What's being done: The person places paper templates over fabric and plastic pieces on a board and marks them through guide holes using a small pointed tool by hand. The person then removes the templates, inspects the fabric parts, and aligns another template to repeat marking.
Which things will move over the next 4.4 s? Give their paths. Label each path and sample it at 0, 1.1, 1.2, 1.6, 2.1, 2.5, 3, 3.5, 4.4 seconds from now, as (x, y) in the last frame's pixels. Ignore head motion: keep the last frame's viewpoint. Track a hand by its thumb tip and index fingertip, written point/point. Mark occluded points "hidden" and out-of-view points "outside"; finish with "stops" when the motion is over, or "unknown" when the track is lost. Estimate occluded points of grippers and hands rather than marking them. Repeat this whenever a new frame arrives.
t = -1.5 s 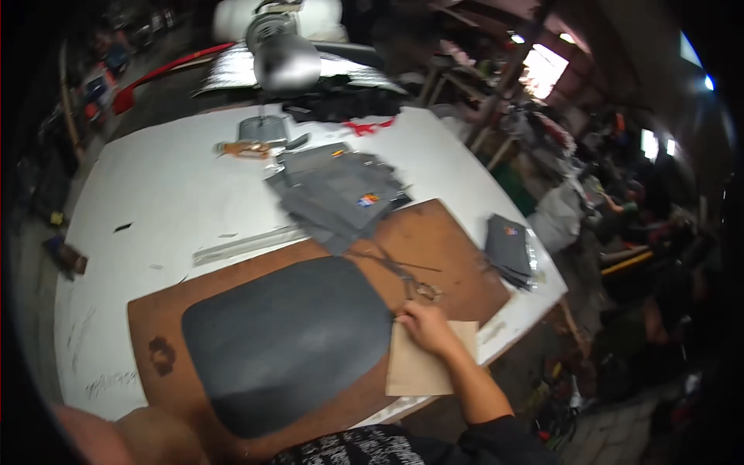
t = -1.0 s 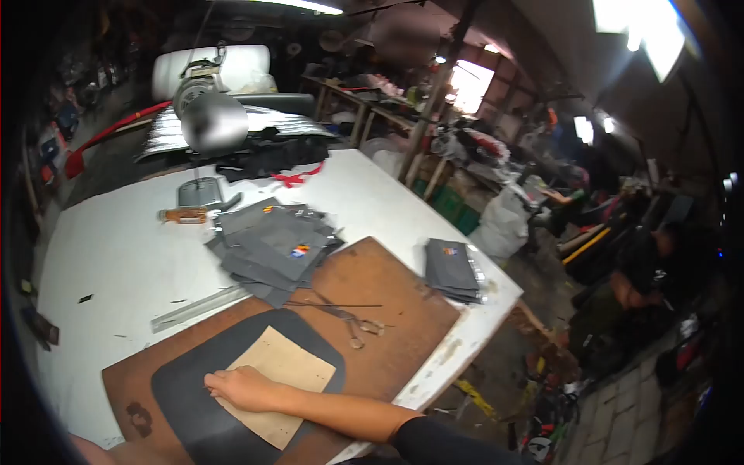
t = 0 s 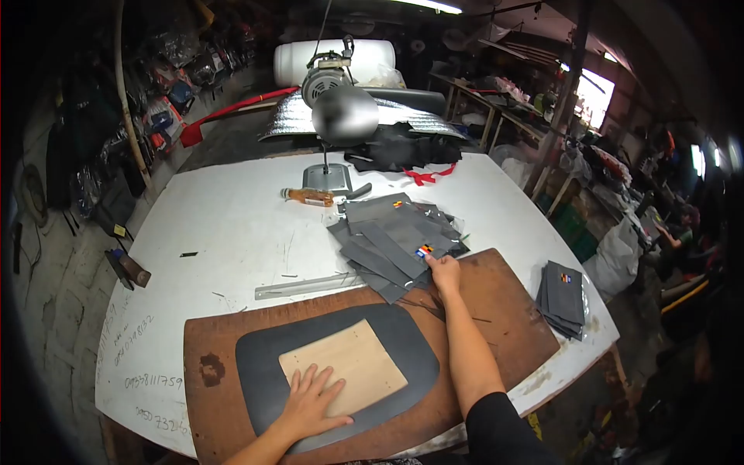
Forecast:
tan paper template: (344, 370) (268, 328) (268, 329) (252, 328) (228, 319) (216, 316) (197, 311) (207, 308) (222, 310)
grey fabric piece with flag logo and clear plastic: (395, 244) (379, 259) (382, 257) (358, 259) (355, 347) (352, 349) (321, 335) (290, 315) (312, 384)
grey fabric piece with flag logo and clear plastic: (412, 235) (401, 238) (403, 237) (388, 234) (282, 345) (279, 344) (243, 313) (153, 283) (317, 231)
left hand: (350, 420)/(342, 385) (289, 364)/(284, 361) (289, 368)/(284, 364) (271, 355)/(270, 353) (247, 344)/(244, 340) (226, 341)/(228, 340) (214, 341)/(217, 339) (217, 340)/(220, 339) (228, 337)/(231, 340)
right hand: (428, 257)/(435, 269) (407, 276)/(412, 272) (408, 275)/(411, 273) (397, 257)/(396, 252) (404, 357)/(402, 348) (321, 293)/(330, 286) (275, 263)/(284, 260) (238, 207)/(254, 204) (403, 227)/(403, 228)

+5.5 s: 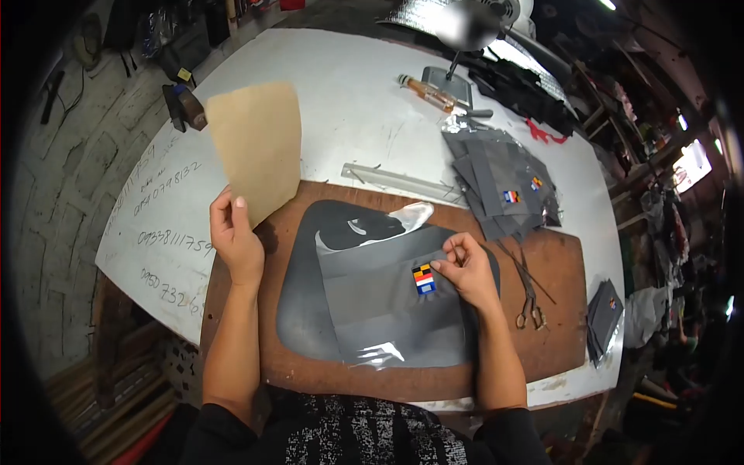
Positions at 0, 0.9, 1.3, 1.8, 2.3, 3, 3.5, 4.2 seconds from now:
tan paper template: (258, 149) (385, 269) (403, 262) (400, 267) (390, 270) stops
grey fabric piece with flag logo and clear plastic: (393, 296) (397, 329) (397, 327) (400, 333) (394, 331) stops
left hand: (236, 199)/(237, 191) (368, 342)/(358, 299) (351, 351)/(335, 292) (354, 354)/(337, 294) (333, 313)/(335, 283) unknown
right hand: (435, 261)/(444, 250) (435, 284)/(443, 288) (452, 273)/(455, 276) (452, 283)/(454, 285) (439, 281)/(446, 284) stops

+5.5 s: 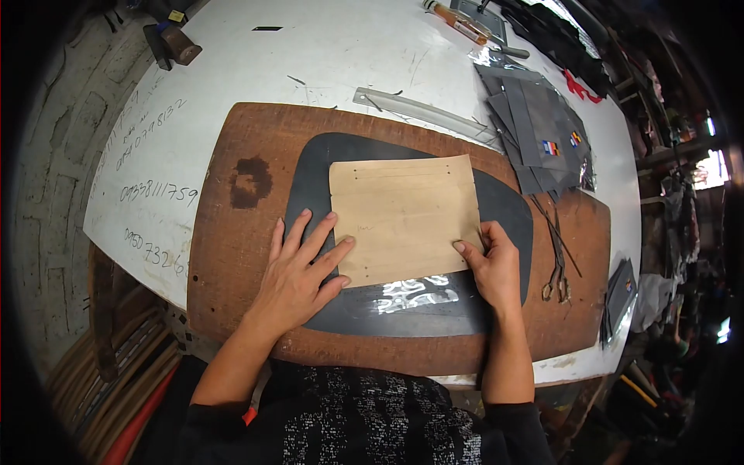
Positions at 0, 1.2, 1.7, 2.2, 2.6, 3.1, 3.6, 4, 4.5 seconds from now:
right hand: (458, 242)/(470, 235) (457, 243)/(475, 235) (462, 245)/(482, 238) (409, 278)/(402, 268) (380, 272)/(377, 267) (381, 271)/(375, 266) (359, 277)/(360, 269) (379, 267)/(373, 264) (382, 277)/(377, 272)

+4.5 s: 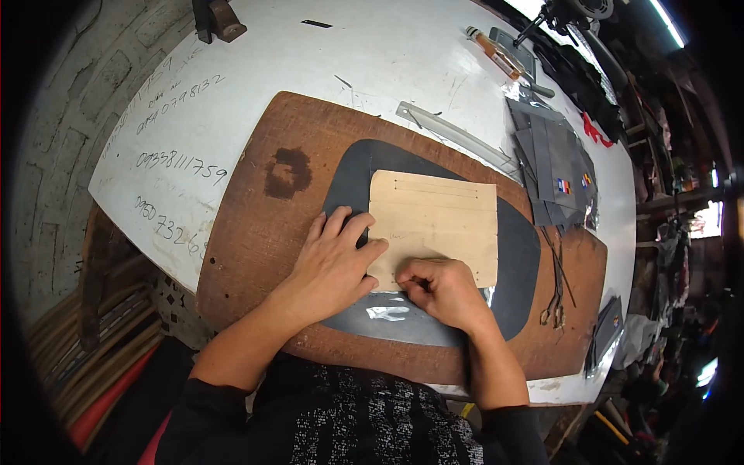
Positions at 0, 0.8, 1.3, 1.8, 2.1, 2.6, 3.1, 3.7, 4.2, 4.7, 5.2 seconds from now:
small pointed metal marking tool: (401, 282) hidden hidden (502, 253) (499, 256) (500, 254) (501, 255) (483, 281) (481, 280) (473, 275) (481, 273)
right hand: (408, 284)/(405, 279) (404, 283)/(403, 277) (391, 288)/(391, 281) (491, 261)/(500, 270) (487, 266)/(499, 272) (492, 259)/(497, 267) (490, 263)/(498, 269) (490, 286)/(489, 279) (490, 287)/(487, 280) (482, 280)/(480, 279) (488, 277)/(484, 271)

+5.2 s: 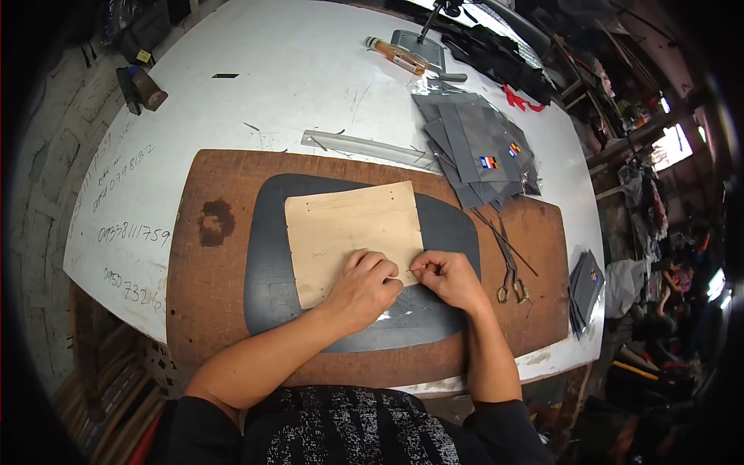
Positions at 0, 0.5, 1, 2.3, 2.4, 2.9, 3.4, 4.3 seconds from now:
tan paper template: (355, 241) (355, 241) (359, 242) (338, 286) (337, 280) (367, 259) (360, 263) (355, 266)
grey fabric piece with flag logo and clear plastic: (399, 307) (399, 307) (399, 307) (350, 348) (353, 345) (365, 335) stops
left hand: (392, 295)/(393, 290) (392, 293)/(392, 288) (392, 295)/(394, 289) (278, 293)/(262, 255) (283, 291)/(266, 254) (296, 324)/(287, 283) (299, 320)/(294, 281) (305, 331)/(302, 296)
right hand: (420, 272)/(416, 268) (416, 270)/(418, 270) (450, 262)/(450, 264) (414, 287)/(422, 288) (405, 289)/(413, 286) (432, 280)/(439, 284) (422, 282)/(423, 285) (420, 283)/(423, 286)

